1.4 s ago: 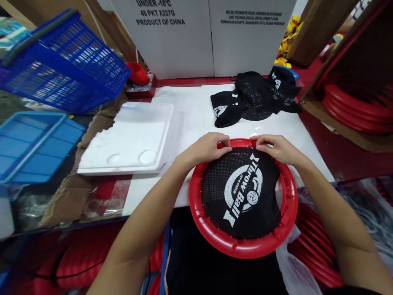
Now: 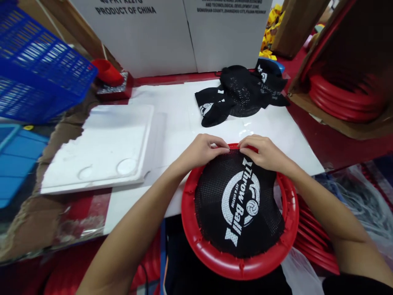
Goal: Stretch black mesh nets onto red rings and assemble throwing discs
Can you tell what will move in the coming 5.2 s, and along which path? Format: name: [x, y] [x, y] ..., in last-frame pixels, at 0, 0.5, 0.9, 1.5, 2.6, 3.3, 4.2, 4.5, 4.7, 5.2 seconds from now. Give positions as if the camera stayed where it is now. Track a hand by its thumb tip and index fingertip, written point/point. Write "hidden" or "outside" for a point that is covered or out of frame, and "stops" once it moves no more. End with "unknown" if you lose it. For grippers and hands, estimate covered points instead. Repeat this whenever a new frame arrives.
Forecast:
red plastic ring with pegs: [240, 210] [238, 209] [243, 194] [237, 193] [239, 197] [238, 196] [222, 194] [221, 187] [224, 189] [229, 185]
black Throw Ball mesh net: [239, 202] [236, 202] [243, 189] [236, 190] [239, 191] [238, 191] [225, 188] [224, 181] [226, 182] [228, 179]
smooth red cover ring: hidden hidden hidden hidden hidden hidden hidden hidden [349, 88] [294, 144]
left hand: [230, 150]/[230, 153] [223, 149]/[230, 151] [216, 155]/[214, 153] [228, 155]/[227, 153] [226, 142]/[227, 138] [235, 141]/[238, 142] [215, 148]/[218, 146] [245, 172]/[246, 151] [242, 179]/[243, 159] [205, 228]/[214, 218]
right hand: [241, 151]/[238, 154] [238, 146]/[238, 152] [255, 152]/[250, 146] [250, 155]/[246, 152] [248, 143]/[249, 146] [243, 141]/[244, 144] [288, 132]/[283, 127] [378, 82]/[373, 80] [335, 93]/[345, 85] [291, 194]/[302, 175]

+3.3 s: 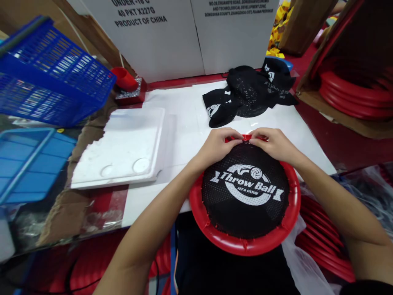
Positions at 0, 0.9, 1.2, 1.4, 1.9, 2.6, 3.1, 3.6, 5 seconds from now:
red plastic ring with pegs: [244, 195] [229, 193] [228, 186] [231, 187] [236, 184] [227, 222] [241, 240] [243, 228] [232, 187]
black Throw Ball mesh net: [245, 190] [231, 187] [231, 180] [233, 181] [235, 178] [224, 206] [226, 207] [231, 201] [232, 183]
smooth red cover ring: hidden hidden hidden [364, 83] [303, 143] [254, 173] [247, 210] [243, 216] [232, 185]
left hand: [241, 140]/[245, 142] [221, 147]/[225, 146] [251, 172]/[252, 151] [248, 178]/[250, 158] [213, 225]/[221, 216] [246, 284]/[217, 220] outside/[220, 239] outside/[214, 247] [222, 225]/[216, 214]
right hand: [250, 141]/[251, 144] [296, 132]/[290, 126] outside/[392, 74] [348, 90]/[359, 80] [299, 195]/[311, 176] [357, 256]/[344, 221] [348, 277]/[325, 267] [347, 258]/[332, 250] [274, 223]/[273, 204]

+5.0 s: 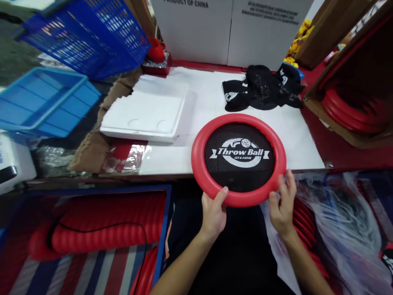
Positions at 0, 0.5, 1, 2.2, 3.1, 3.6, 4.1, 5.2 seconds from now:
red plastic ring with pegs: [239, 161] [236, 156] [235, 162] [307, 141] [244, 86] [249, 80] [246, 85] [240, 118]
black Throw Ball mesh net: [239, 157] [237, 155] [236, 160] hidden [245, 96] [249, 91] [244, 94] [239, 127]
smooth red cover ring: [239, 159] [236, 155] [235, 161] [309, 133] [244, 84] [249, 77] [246, 82] [241, 114]
left hand: [227, 186]/[221, 181] [226, 188]/[220, 186] [218, 188]/[211, 194] [272, 156]/[236, 124] [262, 10]/[221, 41] outside/[242, 31] outside/[184, 57] unknown
right hand: [268, 194]/[271, 179] [274, 179]/[273, 177] [275, 178]/[273, 175] unknown

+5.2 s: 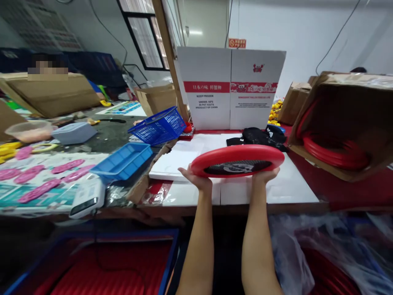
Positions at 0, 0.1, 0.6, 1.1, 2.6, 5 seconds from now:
red plastic ring with pegs: [237, 161] [236, 162] [236, 150] [257, 148] [89, 188] hidden
black Throw Ball mesh net: [237, 168] [236, 168] [235, 159] [254, 157] [96, 204] hidden
smooth red cover ring: [237, 159] [236, 160] [236, 147] [257, 146] [89, 186] hidden
right hand: [277, 165]/[269, 159] [275, 165]/[266, 157] [254, 161]/[245, 151] [249, 162]/[241, 151] [183, 231]/[199, 205] unknown

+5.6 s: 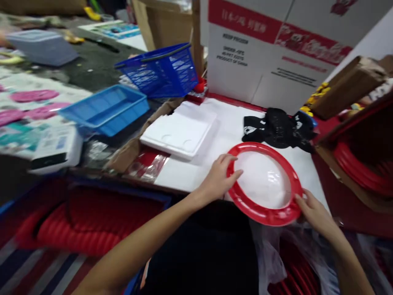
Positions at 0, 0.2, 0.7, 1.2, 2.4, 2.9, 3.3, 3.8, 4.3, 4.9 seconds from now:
red plastic ring with pegs: [264, 184] [251, 180] [259, 186] [261, 182] [261, 182] [261, 182] [261, 182] [252, 181] [246, 179] [237, 172]
black Throw Ball mesh net: hidden hidden [298, 129] [285, 163] [276, 170] [285, 159] [257, 165] [251, 168] [246, 170] [244, 171]
left hand: [241, 173]/[239, 159] [227, 164]/[237, 154] [273, 149]/[274, 127] [279, 157]/[274, 155] unknown

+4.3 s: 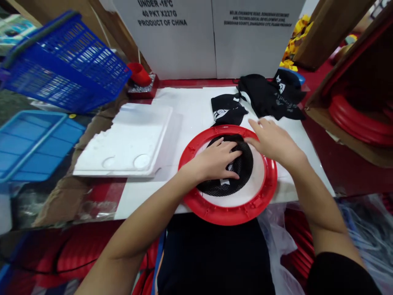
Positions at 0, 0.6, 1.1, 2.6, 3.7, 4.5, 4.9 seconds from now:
red plastic ring with pegs: [228, 175] [217, 170] [232, 179] [233, 184] [232, 186] [231, 189] [232, 190]
black Throw Ball mesh net: [225, 166] [223, 167] [229, 173] [235, 180] [231, 179] [230, 174] [229, 172]
left hand: [238, 177]/[243, 154] [241, 165]/[231, 145] [224, 182]/[233, 165] [234, 181]/[234, 175] [225, 146]/[227, 145] [224, 140]/[234, 141] [223, 137]/[225, 138]
right hand: [248, 141]/[246, 125] [251, 158]/[254, 144] [243, 140]/[236, 134] [251, 156]/[253, 156] [237, 147]/[234, 148] [234, 134]/[234, 139] [236, 136]/[233, 135]

